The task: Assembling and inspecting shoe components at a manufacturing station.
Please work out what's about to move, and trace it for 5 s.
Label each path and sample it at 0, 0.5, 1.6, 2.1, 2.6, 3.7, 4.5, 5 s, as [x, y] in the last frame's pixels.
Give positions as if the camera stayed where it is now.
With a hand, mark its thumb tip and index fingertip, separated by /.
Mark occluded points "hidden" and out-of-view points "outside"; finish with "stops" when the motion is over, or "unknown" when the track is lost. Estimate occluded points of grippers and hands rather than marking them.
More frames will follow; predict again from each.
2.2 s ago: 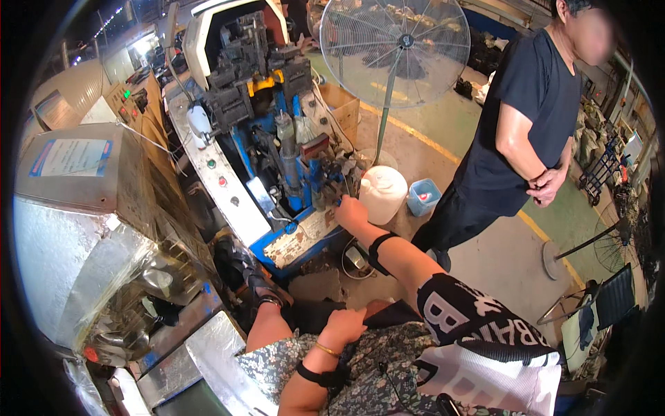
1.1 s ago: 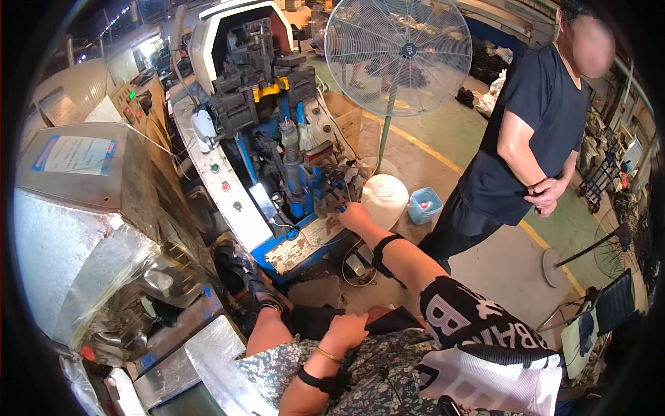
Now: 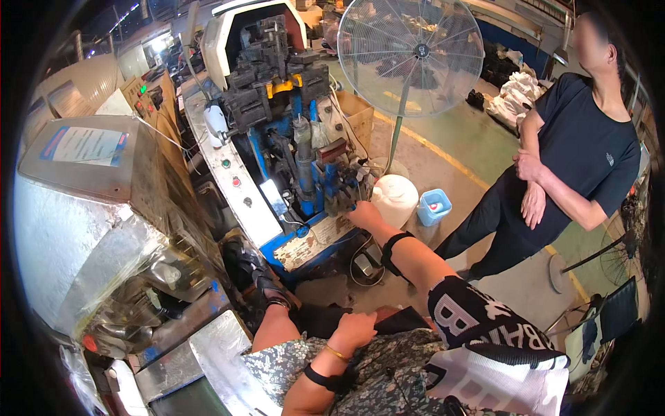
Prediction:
black shoe on a pale green last with white insole: hidden hidden hidden hidden hidden outside [314, 406] [315, 383]
left hand: [376, 333]/[374, 317] [374, 331]/[372, 316] [371, 330]/[365, 320] [371, 330]/[367, 316] [370, 334]/[367, 313] outside [253, 386]/[265, 374] [281, 373]/[249, 360]
right hand: [348, 213]/[358, 211] [344, 215]/[350, 223] [353, 216]/[358, 212] [354, 214]/[358, 211] [360, 220]/[364, 223] [325, 262]/[309, 252] [318, 414]/[289, 413] [325, 365]/[308, 358]

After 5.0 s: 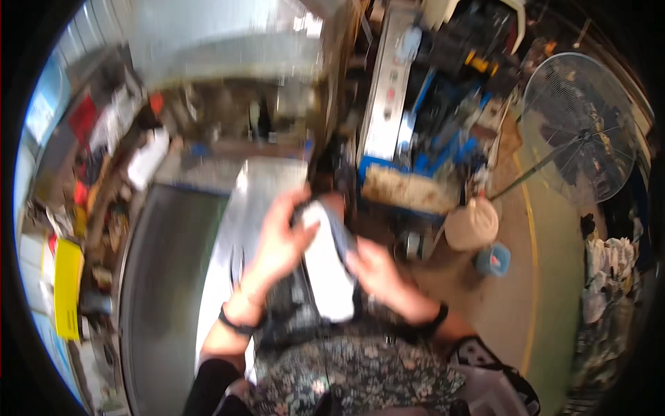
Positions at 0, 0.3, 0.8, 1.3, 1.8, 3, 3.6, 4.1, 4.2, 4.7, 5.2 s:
black shoe on a pale green last with white insole: [326, 262] [325, 281] [322, 283] [311, 272] [324, 265] [313, 278] [312, 271] [315, 266] [317, 262] [380, 306] [263, 150]
left hand: [314, 227]/[304, 194] [317, 246]/[304, 216] [314, 247]/[301, 217] [296, 274]/[276, 241] [274, 222]/[289, 210] [328, 271]/[317, 205] [328, 251]/[302, 203] [303, 308]/[295, 286] [304, 306]/[295, 282] [271, 280]/[262, 265] [261, 296]/[250, 283]
right hand: [346, 257]/[338, 241] [346, 256]/[330, 254] [337, 286]/[337, 250] [317, 278]/[332, 241] [331, 274]/[347, 237] [323, 254]/[317, 210] [315, 223]/[309, 198] [324, 220]/[319, 193] [328, 217]/[324, 187] [432, 284]/[411, 285] [278, 128]/[273, 132]

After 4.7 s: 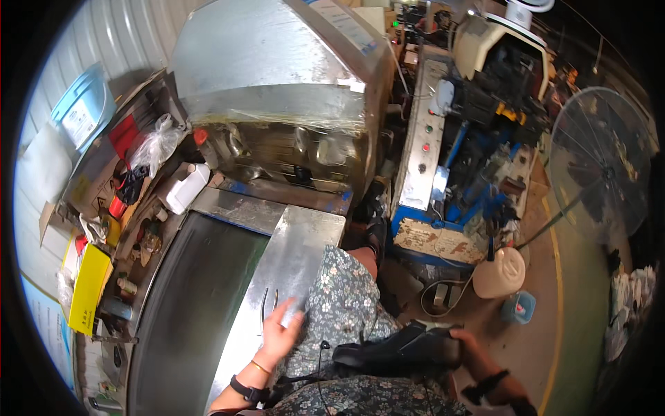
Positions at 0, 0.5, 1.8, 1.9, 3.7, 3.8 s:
black shoe on a pale green last with white insole: [400, 352] [305, 196] [287, 177] stops
left hand: [301, 317]/[294, 302] [286, 330]/[277, 317] [285, 352]/[268, 338] [283, 363]/[265, 350] [371, 326]/[369, 308] [371, 326]/[370, 308]
right hand: [452, 333]/[432, 334] [322, 178]/[316, 181] [346, 231]/[346, 238] [343, 232]/[342, 239] [336, 247]/[331, 248] [336, 246]/[331, 248]

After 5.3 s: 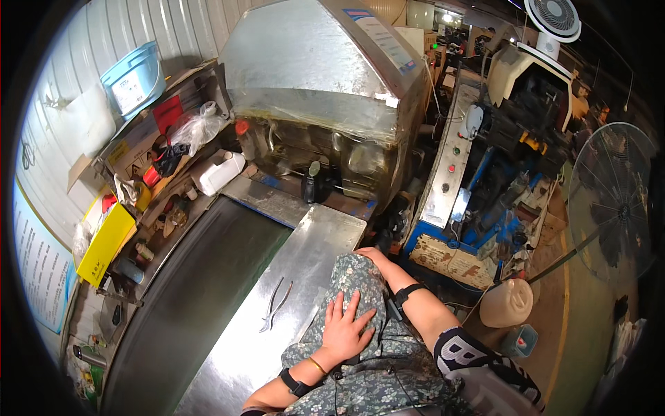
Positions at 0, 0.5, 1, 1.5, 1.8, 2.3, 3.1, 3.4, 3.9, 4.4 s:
black shoe on a pale green last with white insole: hidden hidden hidden [156, 368] [156, 368] [173, 338] [181, 318] [246, 309] [338, 359] [342, 341]
left hand: [372, 330]/[374, 312] [371, 330]/[372, 313] [372, 329]/[375, 310] [368, 334]/[369, 316] [275, 354]/[269, 344] [196, 346]/[187, 354] [192, 332]/[192, 333] [254, 357]/[264, 348] [330, 273]/[350, 278] [352, 305]/[339, 279]
right hand: [354, 252]/[349, 254] [347, 250]/[344, 253] [367, 248]/[357, 254] [367, 246]/[359, 256] [374, 241]/[366, 252] [371, 245]/[363, 249] [359, 247]/[354, 249] [342, 265]/[329, 234] [356, 342]/[342, 306] [380, 331]/[382, 308]

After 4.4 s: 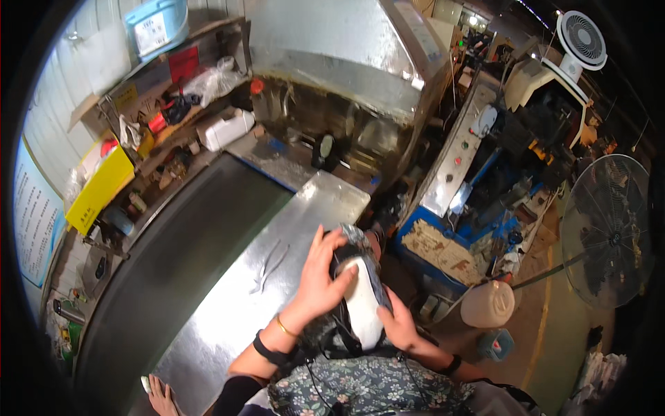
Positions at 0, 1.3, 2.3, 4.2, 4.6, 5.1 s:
black shoe on a pale green last with white insole: [361, 294] [358, 288] [335, 294] [318, 184] [288, 170] [288, 170]
left hand: [353, 270]/[344, 242] [324, 248]/[323, 237] [353, 247]/[356, 234] [291, 282]/[281, 264] stops
right hand: [375, 303]/[379, 280] [368, 281]/[363, 269] [388, 242]/[368, 232] [394, 180]/[394, 174] [335, 174]/[335, 167] [336, 205]/[332, 188]

